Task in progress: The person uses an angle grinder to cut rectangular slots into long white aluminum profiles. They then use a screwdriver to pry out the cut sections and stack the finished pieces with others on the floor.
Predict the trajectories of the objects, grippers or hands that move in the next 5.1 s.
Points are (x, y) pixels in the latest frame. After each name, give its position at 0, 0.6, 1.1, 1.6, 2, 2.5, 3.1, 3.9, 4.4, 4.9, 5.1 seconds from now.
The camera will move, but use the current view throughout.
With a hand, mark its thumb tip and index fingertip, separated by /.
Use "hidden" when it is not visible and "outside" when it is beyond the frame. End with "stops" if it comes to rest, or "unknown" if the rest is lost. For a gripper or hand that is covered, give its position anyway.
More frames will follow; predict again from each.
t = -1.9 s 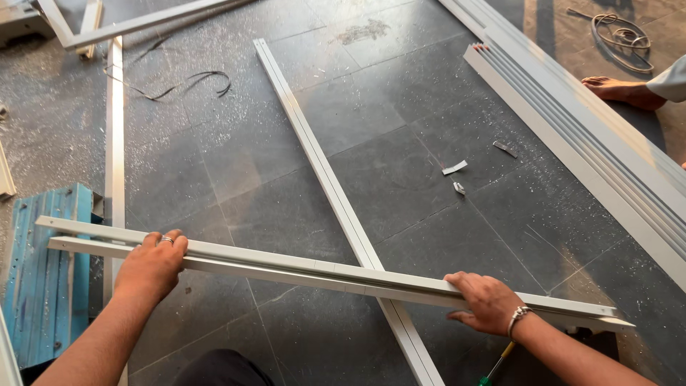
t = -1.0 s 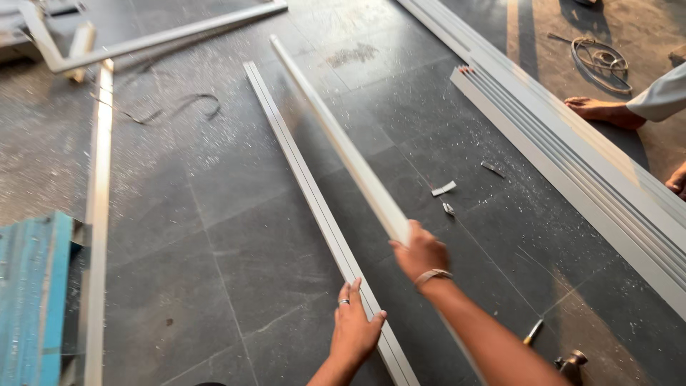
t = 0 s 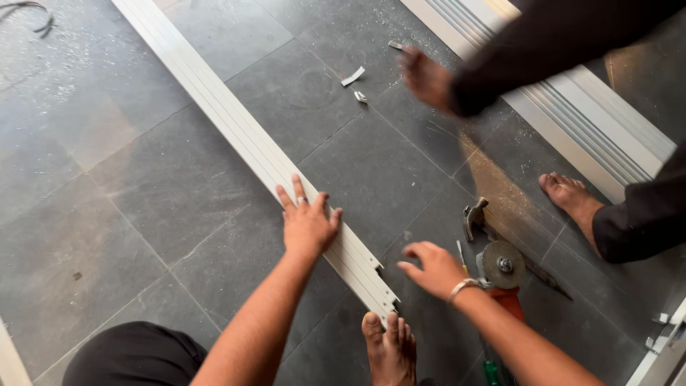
pair of white aluminum profiles: (249, 131) (259, 151) (257, 146) (252, 143) (257, 141) (248, 135) (264, 152) stops
pair of white aluminum profiles: (235, 139) (244, 160) (242, 156) (236, 152) (241, 149) (232, 144) (248, 162) stops
orange and black angle grinder: (506, 298) (506, 298) (506, 298) (506, 298) (475, 266) (438, 228) (395, 183) (356, 156) (352, 170) (357, 174) (341, 155)
left hand: (343, 208)/(327, 191) (373, 279)/(364, 249) (348, 241)/(332, 202) (345, 240)/(330, 199) (338, 223)/(305, 191) (332, 219)/(300, 183) (374, 219)/(332, 189) (390, 183)/(367, 179) (386, 199)/(377, 192) (385, 214)/(388, 213) (339, 188)/(349, 196)
right hand: (401, 265)/(407, 253) (367, 312)/(402, 301) (375, 313)/(414, 325) (375, 323)/(404, 309) (412, 229)/(415, 219) (457, 249)/(470, 244) (380, 195)/(384, 176) (403, 237)/(396, 196) (418, 233)/(394, 201) (357, 163)/(352, 180) (339, 159)/(347, 158)

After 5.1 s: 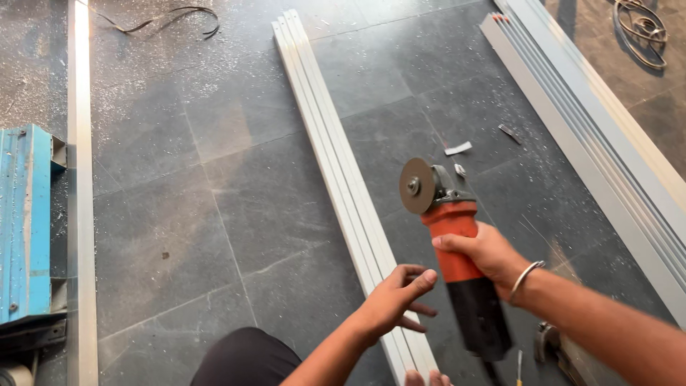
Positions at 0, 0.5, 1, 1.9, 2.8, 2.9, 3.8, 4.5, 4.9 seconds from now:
orange and black angle grinder: (459, 252) (391, 226) (390, 244) (386, 245) (385, 245) (385, 245) (385, 242) stops
left hand: (431, 270)/(426, 271) (398, 236)/(412, 225) (400, 252)/(406, 236) (393, 250)/(402, 244) (394, 249)/(402, 246) (393, 249)/(402, 244) (394, 244)/(403, 240) stops
right hand: (437, 238)/(439, 235) (381, 227)/(388, 232) (381, 243)/(390, 243) (376, 245)/(386, 248) (376, 244)/(386, 246) (376, 245)/(387, 246) (377, 241)/(388, 245) stops

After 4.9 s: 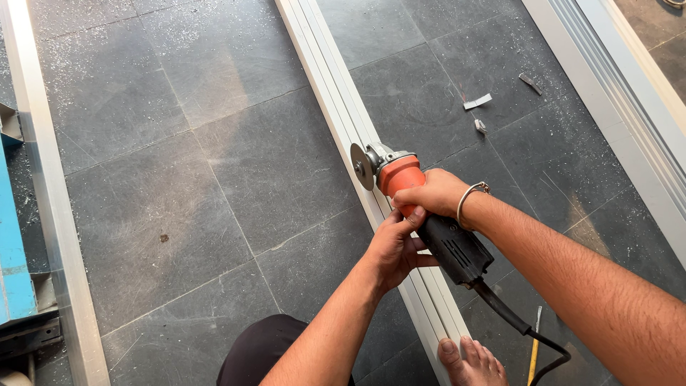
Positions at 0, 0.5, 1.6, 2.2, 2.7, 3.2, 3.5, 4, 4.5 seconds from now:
orange and black angle grinder: (418, 203) (418, 203) (419, 206) (419, 205) (432, 202) (429, 205) stops
left hand: (422, 206)/(423, 199) (422, 205)/(424, 200) (423, 208)/(425, 202) (424, 207)/(424, 201) (436, 205)/(438, 196) (433, 207)/(433, 199) (434, 208)/(433, 201) (433, 207)/(432, 199) (431, 203)/(430, 195)
right hand: (399, 205)/(409, 205) (400, 205)/(410, 204) (399, 207)/(410, 209) (401, 206)/(409, 206) (413, 199)/(418, 202) (409, 204)/(416, 207) stops

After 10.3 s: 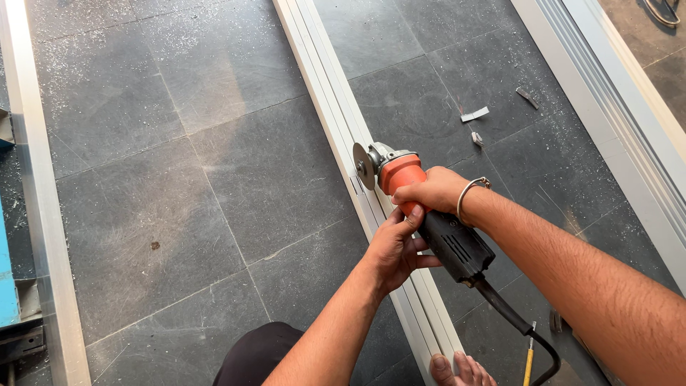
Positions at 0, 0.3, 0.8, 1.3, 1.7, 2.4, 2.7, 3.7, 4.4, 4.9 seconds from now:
orange and black angle grinder: (418, 202) (418, 200) (419, 200) (418, 198) (418, 199) (417, 199) (417, 200) (419, 204) (434, 201) (432, 201)
left hand: (419, 204)/(424, 199) (419, 203)/(425, 198) (420, 203)/(423, 198) (418, 201)/(423, 195) (418, 202)/(422, 196) (418, 204)/(422, 197) (419, 205)/(421, 199) (421, 208)/(424, 201) (437, 206)/(441, 195) (434, 205)/(434, 195)
right hand: (398, 201)/(411, 202) (398, 200)/(412, 201) (399, 200)/(412, 200) (398, 199)/(412, 199) (398, 199)/(411, 199) (398, 201)/(411, 200) (398, 201)/(411, 200) (399, 204)/(412, 205) (415, 198)/(422, 204) (412, 199)/(421, 202)

